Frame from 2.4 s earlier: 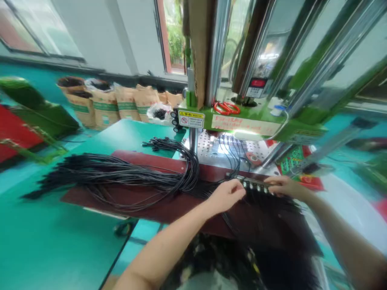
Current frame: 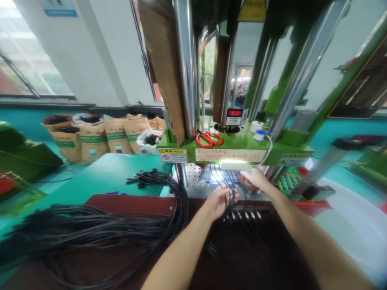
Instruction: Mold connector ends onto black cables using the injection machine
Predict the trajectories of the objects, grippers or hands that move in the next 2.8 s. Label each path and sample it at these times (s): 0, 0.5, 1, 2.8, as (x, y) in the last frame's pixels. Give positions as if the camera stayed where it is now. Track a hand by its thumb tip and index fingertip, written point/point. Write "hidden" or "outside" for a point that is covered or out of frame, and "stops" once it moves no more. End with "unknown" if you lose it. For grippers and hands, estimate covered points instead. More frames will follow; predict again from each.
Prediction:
small bunch of black cables: (230, 193) (230, 194) (240, 208) (176, 193)
left hand: (231, 191)/(229, 187) (231, 189)/(230, 183) (240, 196)/(249, 197) (154, 175)/(153, 180)

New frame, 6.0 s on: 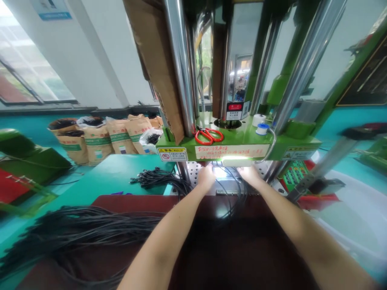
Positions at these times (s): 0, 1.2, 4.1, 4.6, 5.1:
small bunch of black cables: (232, 197) (234, 196) hidden (239, 210) (239, 210)
left hand: (212, 172)/(213, 168) (217, 167)/(219, 167) (247, 272)/(250, 255) unknown
right hand: (238, 168)/(238, 171) (232, 164)/(228, 165) unknown

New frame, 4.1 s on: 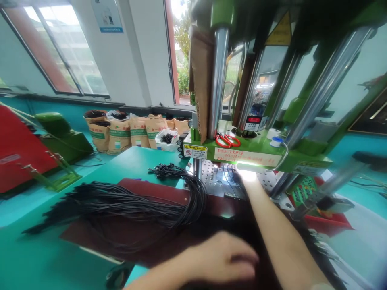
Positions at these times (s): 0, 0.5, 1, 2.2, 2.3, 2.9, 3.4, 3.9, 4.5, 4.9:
small bunch of black cables: hidden hidden hidden hidden hidden hidden hidden (250, 230) (274, 241) outside

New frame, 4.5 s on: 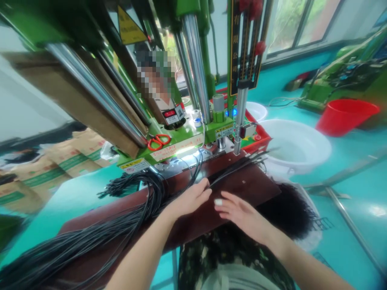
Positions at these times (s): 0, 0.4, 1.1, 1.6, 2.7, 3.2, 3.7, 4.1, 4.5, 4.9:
metal connector jig bar: hidden hidden hidden hidden (208, 158) (215, 169) (225, 171) (223, 172) (225, 169) (220, 172)
small bunch of black cables: (216, 180) (232, 213) (228, 217) (228, 218) (208, 201) (208, 204) (222, 208) (223, 210) stops
left hand: (211, 191)/(208, 195) (213, 230)/(215, 229) (233, 206)/(237, 216) (225, 193)/(234, 201) (210, 181)/(212, 187) (213, 183)/(209, 189) (235, 187)/(228, 191) (230, 186)/(227, 193) (228, 183)/(227, 189) (228, 185)/(225, 193)
right hand: (232, 206)/(224, 193) (245, 175)/(232, 174) (229, 172)/(219, 168) (229, 185)/(217, 181) (218, 157)/(212, 153) (229, 176)/(229, 177) (236, 178)/(230, 181) (232, 183)/(228, 180) (236, 181)/(233, 175) (232, 187)/(229, 178)

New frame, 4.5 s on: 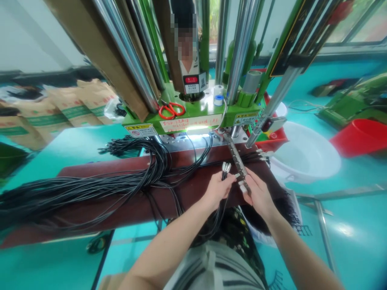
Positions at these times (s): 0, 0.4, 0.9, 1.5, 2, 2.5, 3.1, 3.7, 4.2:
metal connector jig bar: (236, 160) (230, 160) (232, 161) (229, 164) (227, 163) (223, 166) (225, 167) (222, 170) (219, 172)
small bunch of black cables: (223, 199) (222, 200) (222, 201) (222, 202) (221, 202) (220, 203) (218, 203) (216, 205) (215, 205)
left hand: (237, 174)/(232, 180) (235, 176)/(229, 182) (232, 172)/(226, 177) (222, 167)/(223, 174) (223, 170)/(220, 176) (220, 168)/(219, 175) (215, 165)/(216, 173) (206, 164)/(213, 175) (207, 167)/(205, 180)
right hand: (245, 174)/(240, 167) (239, 179)/(236, 169) (242, 176)/(238, 169) (239, 178)/(235, 171) (239, 178)/(234, 171) (236, 182)/(231, 173) (238, 182)/(233, 174) (237, 184)/(231, 176) (234, 186)/(227, 176)

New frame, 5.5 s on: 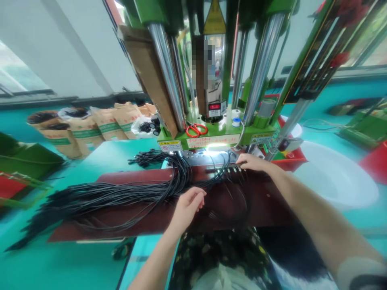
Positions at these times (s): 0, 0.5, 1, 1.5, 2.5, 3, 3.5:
left hand: (203, 193)/(206, 195) (208, 168)/(209, 169) (211, 174)/(212, 176) stops
right hand: (242, 166)/(236, 166) (239, 165)/(235, 161) (238, 165)/(234, 163) (238, 166)/(234, 163) (280, 180)/(271, 179) (279, 179)/(276, 181) unknown

